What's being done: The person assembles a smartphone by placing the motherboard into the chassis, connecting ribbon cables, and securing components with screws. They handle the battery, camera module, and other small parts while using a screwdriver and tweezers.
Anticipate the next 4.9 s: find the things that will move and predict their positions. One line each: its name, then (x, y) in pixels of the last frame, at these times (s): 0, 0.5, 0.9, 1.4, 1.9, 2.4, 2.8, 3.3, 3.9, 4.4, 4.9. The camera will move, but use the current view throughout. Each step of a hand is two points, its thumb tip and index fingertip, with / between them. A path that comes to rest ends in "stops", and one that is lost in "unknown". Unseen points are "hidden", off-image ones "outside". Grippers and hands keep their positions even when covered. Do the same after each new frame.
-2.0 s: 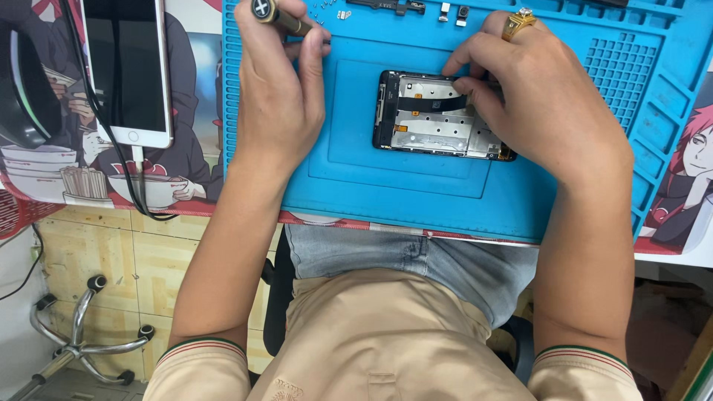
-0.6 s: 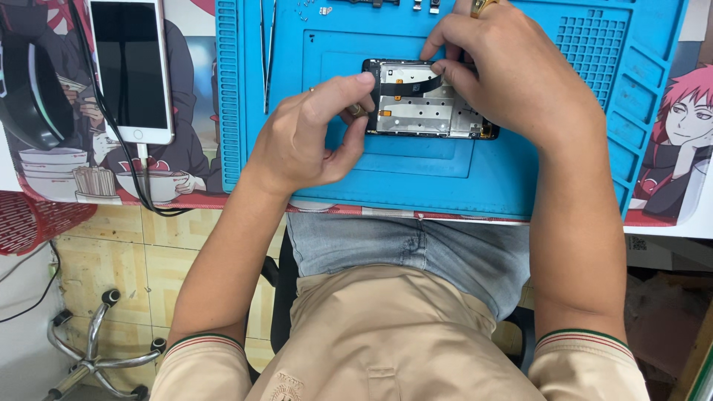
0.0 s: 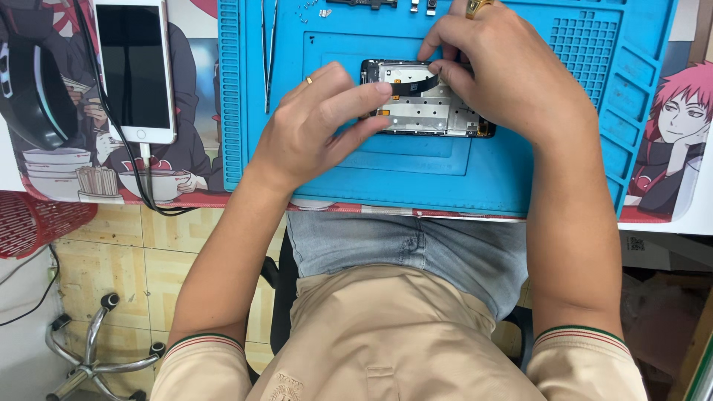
gold precision screwdriver: (362, 110) (364, 109) (366, 108) (364, 109) (299, 64) (277, 18) (218, 23) (247, 60) (256, 72) stops
left hand: (386, 116)/(382, 89) (382, 113)/(388, 83) (368, 110)/(384, 77) (373, 109)/(379, 75) (329, 74)/(265, 9) (297, 25)/(292, 21) (245, 26)/outside (249, 73)/(232, 37) (374, 133)/(389, 70) (374, 129)/(401, 63) (368, 124)/(383, 75)

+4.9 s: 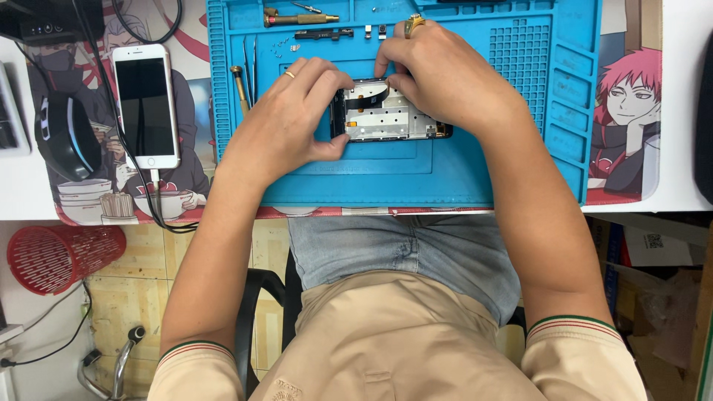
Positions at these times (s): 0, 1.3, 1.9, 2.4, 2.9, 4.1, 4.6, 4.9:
open phone chassis: (391, 110) (368, 115) (365, 113) (364, 104) (364, 99) (389, 101) stops
black speaker module: (338, 114) (337, 113) (336, 115) (330, 95) (320, 83) (361, 29) (429, 29) (430, 54)
left hand: (340, 134)/(344, 90) (340, 142)/(344, 83) (334, 142)/(346, 82) (340, 97)/(326, 69) (319, 92)/(321, 70) (343, 25)/(333, 20) outside outside
right hand: (396, 76)/(382, 71) (374, 147)/(359, 86) (377, 149)/(353, 83) (375, 140)/(346, 65) (378, 133)/(350, 63) (381, 32)/(381, 29) (453, 24)/(450, 17) (456, 56)/(451, 43)

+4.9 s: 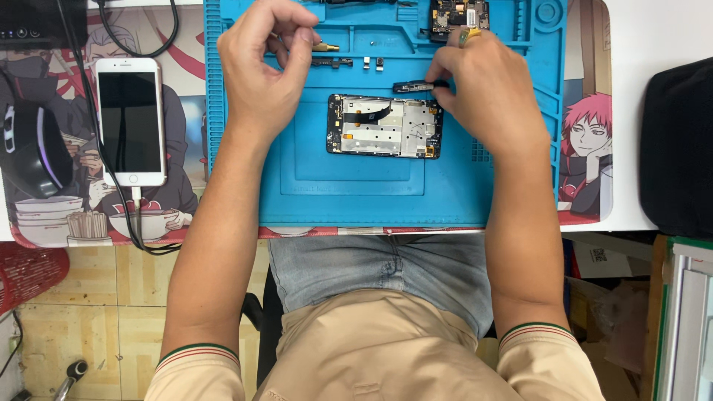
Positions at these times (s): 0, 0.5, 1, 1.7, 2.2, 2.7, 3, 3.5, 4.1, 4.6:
open phone chassis: (384, 126) (384, 126) (384, 126) (384, 126) (384, 126) (384, 126) (384, 126) (373, 133) stops
black speaker module: (417, 86) (415, 86) (414, 82) (416, 76) (413, 67) (411, 66) (415, 67) (422, 69) stops
left hand: (302, 28)/(313, 23) (307, 30)/(317, 28) (305, 32)/(317, 29) (308, 34)/(319, 31) (310, 35)/(320, 32) (309, 41)/(318, 47) (345, 168)/(348, 90) (353, 173)/(350, 98) (220, 93)/(225, 88) (255, 85)/(235, 86)
right hand: (440, 89)/(436, 78) (428, 91)/(429, 74) (429, 86)/(432, 70) (432, 77)/(435, 61) (422, 71)/(436, 61) (418, 64)/(434, 58) (377, 95)/(370, 85) (379, 164)/(360, 97) (378, 170)/(354, 96) (373, 169)/(353, 104)

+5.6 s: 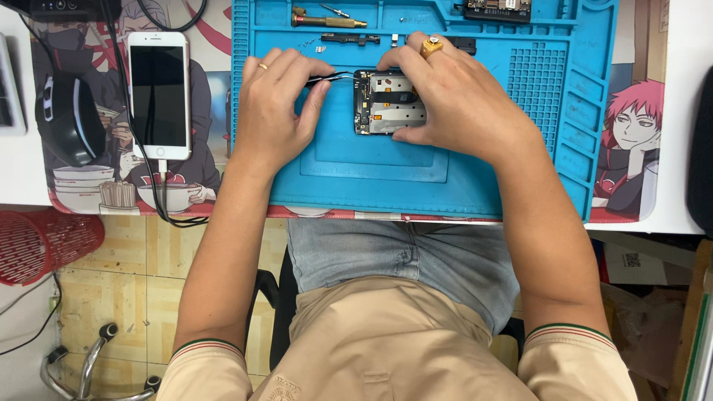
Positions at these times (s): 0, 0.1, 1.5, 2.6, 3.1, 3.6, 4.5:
open phone chassis: (393, 104) (393, 103) (393, 104) (411, 109) stops
curved metal tweezers: (323, 79) (324, 78) (324, 99) (364, 160) hidden hidden hidden
small charging board with antenna wire: (362, 104) (362, 104) (362, 104) (369, 179) (365, 135) outside (433, 16)
left hand: (327, 79)/(329, 75) (325, 80)/(329, 78) (348, 114)/(330, 101) (376, 192)/(348, 156) (348, 115)/(343, 96) outside outside
right hand: (400, 136)/(389, 69) (401, 137)/(389, 71) (400, 137)/(375, 77) outside/(554, 9) outside/(536, 5) outside (443, 22)/outside

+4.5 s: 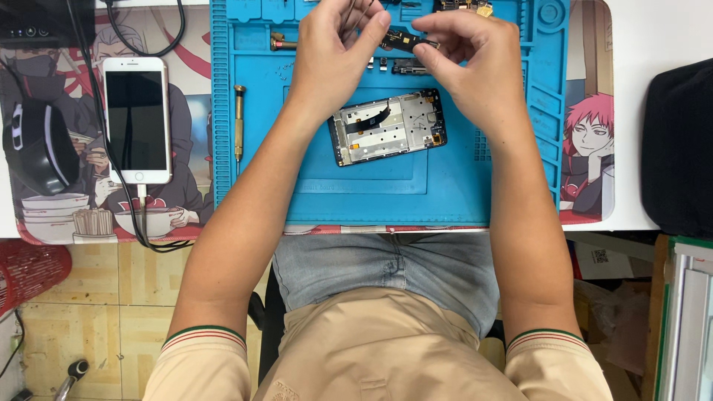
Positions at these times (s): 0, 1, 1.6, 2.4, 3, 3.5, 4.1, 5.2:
small charging board with antenna wire: (407, 42) (511, 71) (524, 68) stops
phone motherboard: (463, 7) (463, 7) (463, 7) (463, 7) (469, 14) outside outside outside
left hand: (386, 17)/(385, 15) (377, 12)/(377, 5) outside (267, 100)/(243, 69) outside outside (353, 1)/outside (374, 8)/outside
right hand: (416, 46)/(414, 26) (535, 64)/(527, 67) (536, 35)/(549, 29) (508, 19)/(515, 10) (460, 34)/(470, 3) (474, 11)/(475, 7) outside (466, 3)/outside

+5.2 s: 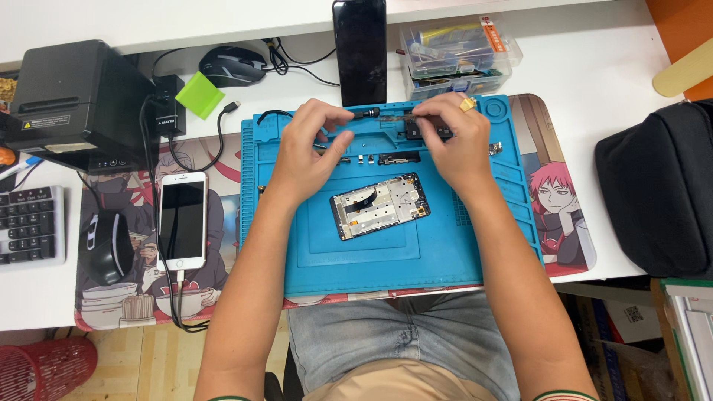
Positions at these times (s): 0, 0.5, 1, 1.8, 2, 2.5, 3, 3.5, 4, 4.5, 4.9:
open phone chassis: (380, 206) (380, 206) (380, 206) (363, 209) (358, 209) (360, 211) (379, 206) (392, 218) (381, 217) (376, 217) (376, 217)
phone motherboard: (401, 116) (375, 152) (369, 154) (310, 101) (309, 100) (314, 106) (328, 112) (346, 121) (355, 135) (373, 158) (382, 158)
left hand: (350, 128)/(353, 115) (366, 153)/(364, 143) (371, 171)/(364, 137) (317, 123)/(290, 88) (316, 122)/(287, 91) (319, 119)/(286, 100) (339, 129)/(294, 99) (351, 135)/(320, 109) (361, 153)/(337, 123) (376, 182)/(367, 138) (374, 178)/(361, 149)
right hand: (418, 116)/(414, 114) (388, 143)/(385, 141) (386, 143)/(380, 140) (367, 250)/(351, 211) (371, 243)/(348, 200) (371, 239)/(342, 186) (377, 187)/(365, 156) (407, 247)/(419, 181) (396, 244)/(409, 187) (381, 164)/(385, 130) (385, 165)/(396, 130)

